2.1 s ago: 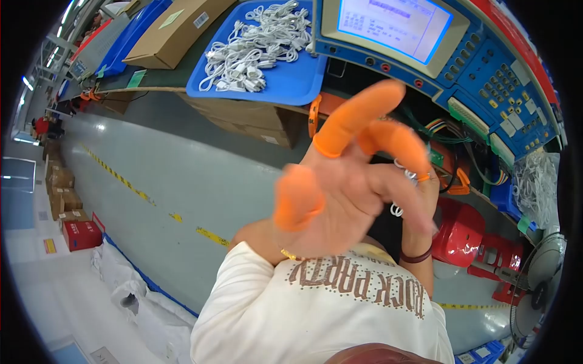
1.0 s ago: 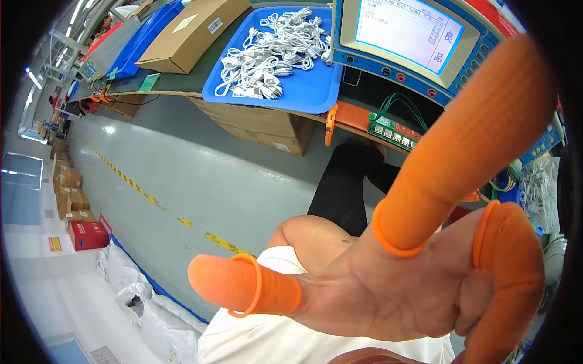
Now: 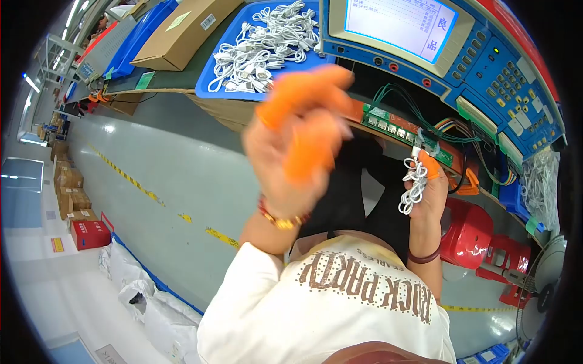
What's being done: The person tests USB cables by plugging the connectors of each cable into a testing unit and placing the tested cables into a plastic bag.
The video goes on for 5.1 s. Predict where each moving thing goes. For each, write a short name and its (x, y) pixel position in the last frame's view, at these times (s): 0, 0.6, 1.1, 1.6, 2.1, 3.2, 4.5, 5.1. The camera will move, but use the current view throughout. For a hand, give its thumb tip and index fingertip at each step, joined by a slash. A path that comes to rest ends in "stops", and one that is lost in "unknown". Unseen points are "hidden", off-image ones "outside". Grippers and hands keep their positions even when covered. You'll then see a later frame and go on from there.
bunch of coiled white USB cables: (414, 182) (462, 228) hidden hidden hidden hidden hidden hidden
left hand: (333, 125)/(329, 73) (266, 65)/(260, 60) (276, 66)/(270, 61) (277, 66)/(270, 63) (277, 66)/(269, 64) (284, 69)/(277, 61) (303, 63)/(285, 55) (285, 39)/(294, 45)
right hand: (426, 153)/(420, 155) (468, 207)/(465, 205) unknown

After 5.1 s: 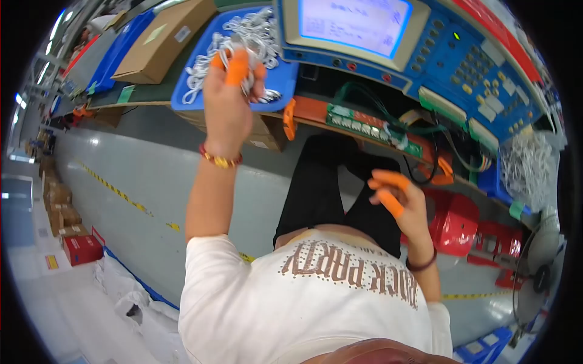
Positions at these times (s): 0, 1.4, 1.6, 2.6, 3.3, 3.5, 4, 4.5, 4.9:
coiled white USB cable: (239, 66) (372, 179) (374, 184) (374, 202) (374, 185) (379, 181) (381, 166) (383, 157) (385, 157)
coiled white USB cable: (235, 62) (356, 171) (359, 174) (368, 201) (355, 167) (359, 162) (360, 149) stops
coiled white USB cable: (231, 64) (352, 169) (355, 173) (364, 202) (351, 166) (355, 162) (355, 149) stops
left hand: (241, 54)/(250, 58) (374, 180)/(370, 176) (375, 184)/(371, 179) (376, 204)/(377, 196) (374, 173)/(370, 171) (377, 167)/(375, 167) (379, 153)/(377, 151) (380, 146)/(381, 146) (379, 148)/(380, 145)
right hand: (381, 194)/(378, 174) (383, 175)/(382, 163) (383, 180)/(378, 171) (377, 188)/(377, 189) (382, 179)/(388, 177) (385, 174)/(396, 170) (384, 161)/(395, 157) (391, 157)/(391, 153) (395, 154)/(393, 150)

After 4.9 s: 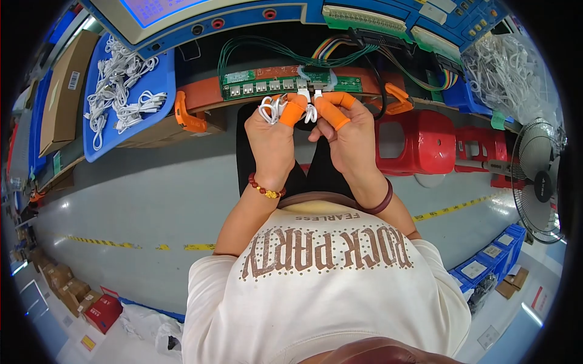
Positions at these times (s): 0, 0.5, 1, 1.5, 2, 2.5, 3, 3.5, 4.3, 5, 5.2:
coiled white USB cable: (310, 109) (311, 112) (311, 112) (312, 113) (313, 112) (316, 131) (312, 120) (310, 108) stops
coiled white USB cable: (274, 109) (273, 110) (272, 109) (274, 110) (274, 109) (279, 125) (275, 114) stops
coiled white USB cable: (269, 111) (267, 112) (267, 111) (268, 113) (269, 111) (273, 127) (269, 116) stops
left hand: (298, 101)/(299, 97) (297, 101)/(298, 97) (297, 100)/(299, 99) (297, 103)/(300, 101) (298, 103)/(302, 101) (307, 122)/(308, 124) (300, 111)/(302, 109) (300, 101)/(299, 99) stops
right hand: (322, 101)/(318, 97) (318, 105)/(314, 107) (320, 99)/(313, 101) (318, 97)/(312, 101) (315, 100)/(309, 100) (315, 119)/(311, 123) (314, 114)/(308, 111) (314, 106)/(312, 104) (317, 101)/(308, 103) (320, 99)/(311, 102) (322, 98)/(312, 105)

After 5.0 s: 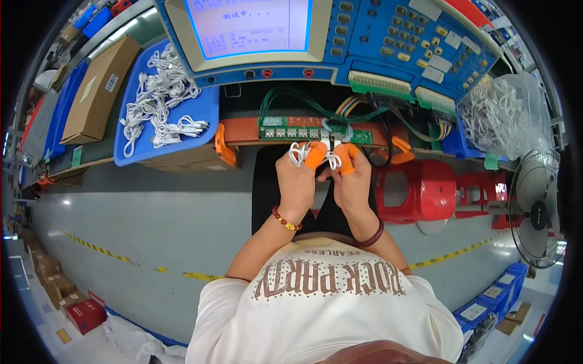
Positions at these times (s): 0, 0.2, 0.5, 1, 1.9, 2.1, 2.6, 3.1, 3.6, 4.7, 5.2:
coiled white USB cable: (333, 158) (332, 158) (333, 159) (335, 159) (334, 199) (341, 196) (334, 196) (337, 189) (338, 189) (344, 195) (347, 179)
coiled white USB cable: (300, 154) (300, 154) (300, 153) (301, 155) (310, 180) (320, 184) (313, 179) (314, 178) (321, 173) (331, 180) (325, 168)
coiled white USB cable: (295, 156) (296, 156) (296, 155) (297, 157) (301, 188) (287, 183) (289, 179) (291, 179) (294, 177) (311, 184) (303, 160)
left hand: (320, 147)/(322, 146) (319, 149)/(323, 147) (320, 149)/(322, 147) (322, 150)/(324, 151) (316, 190)/(325, 166) (299, 175)/(304, 159) (314, 184)/(311, 177) (312, 183)/(308, 174) (316, 182)/(313, 172) (329, 179)/(328, 167) (319, 157)/(324, 154)
right hand: (339, 148)/(331, 150) (341, 147)/(331, 153) (341, 148)/(331, 154) (337, 145)/(329, 150) (321, 180)/(321, 176) (328, 171)/(329, 172) (322, 181)/(323, 171) (316, 185)/(324, 170) (321, 182)/(328, 168) (332, 169)/(331, 166) (334, 165)/(344, 156)

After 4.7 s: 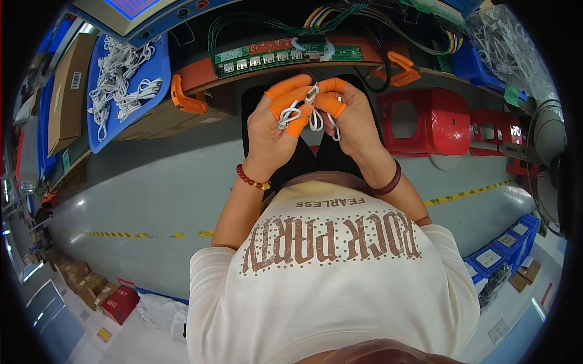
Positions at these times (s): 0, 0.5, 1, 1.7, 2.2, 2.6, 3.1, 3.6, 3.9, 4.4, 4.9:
coiled white USB cable: (335, 126) (332, 105) (325, 99) (329, 111) (333, 110) (331, 116) (323, 115) (321, 111) (318, 114) (316, 130) (309, 155)
coiled white USB cable: (314, 109) (302, 95) (304, 84) (306, 84) (307, 83) (308, 84) (312, 84) (308, 84) (307, 84) (307, 102) (310, 138)
coiled white USB cable: (288, 116) (273, 90) (273, 81) (276, 82) (276, 83) (276, 83) (278, 86) (259, 129) (252, 128) (243, 115) (244, 116)
left hand: (310, 108)/(307, 93) (292, 83)/(299, 78) (291, 72)/(298, 73) (293, 74)/(298, 74) (293, 74)/(298, 75) (295, 74)/(299, 74) (298, 81)/(295, 74) (258, 113)/(278, 109) (259, 117)/(271, 111) (230, 120)/(237, 105) (244, 117)/(239, 99)
right hand: (315, 96)/(314, 92) (313, 89)/(324, 77) (313, 75)/(322, 63) (316, 75)/(315, 66) (317, 74)/(314, 68) (317, 76)/(315, 83) (315, 66)/(311, 72) (312, 60)/(303, 70) (309, 60)/(302, 70) (308, 78)/(308, 85) (290, 112)/(280, 103)

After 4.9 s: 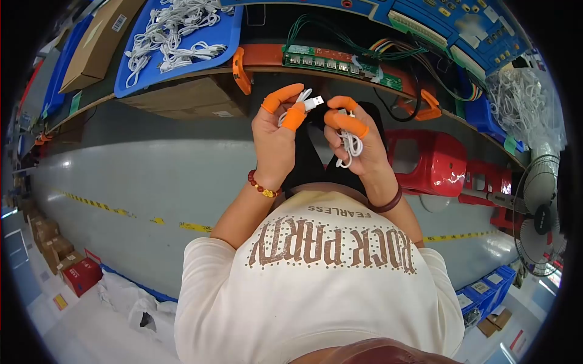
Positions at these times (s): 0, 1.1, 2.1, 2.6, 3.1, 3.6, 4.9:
coiled white USB cable: (346, 155) (350, 143) (359, 123) (363, 119) (365, 124) stops
coiled white USB cable: (351, 140) (352, 127) (374, 109) (377, 101) (380, 104) (383, 107) hidden
coiled white USB cable: (299, 105) (331, 118) (356, 104) (358, 99) stops
left hand: (300, 106)/(298, 89) (331, 123)/(327, 110) (354, 85)/(352, 85) (355, 79)/(353, 77) (353, 85)/(351, 78) stops
right hand: (341, 114)/(332, 104) (337, 113)/(334, 109) (359, 96)/(366, 93) (363, 87)/(367, 86) (364, 93)/(371, 85) (370, 92)/(378, 87) (370, 86)/(364, 88)

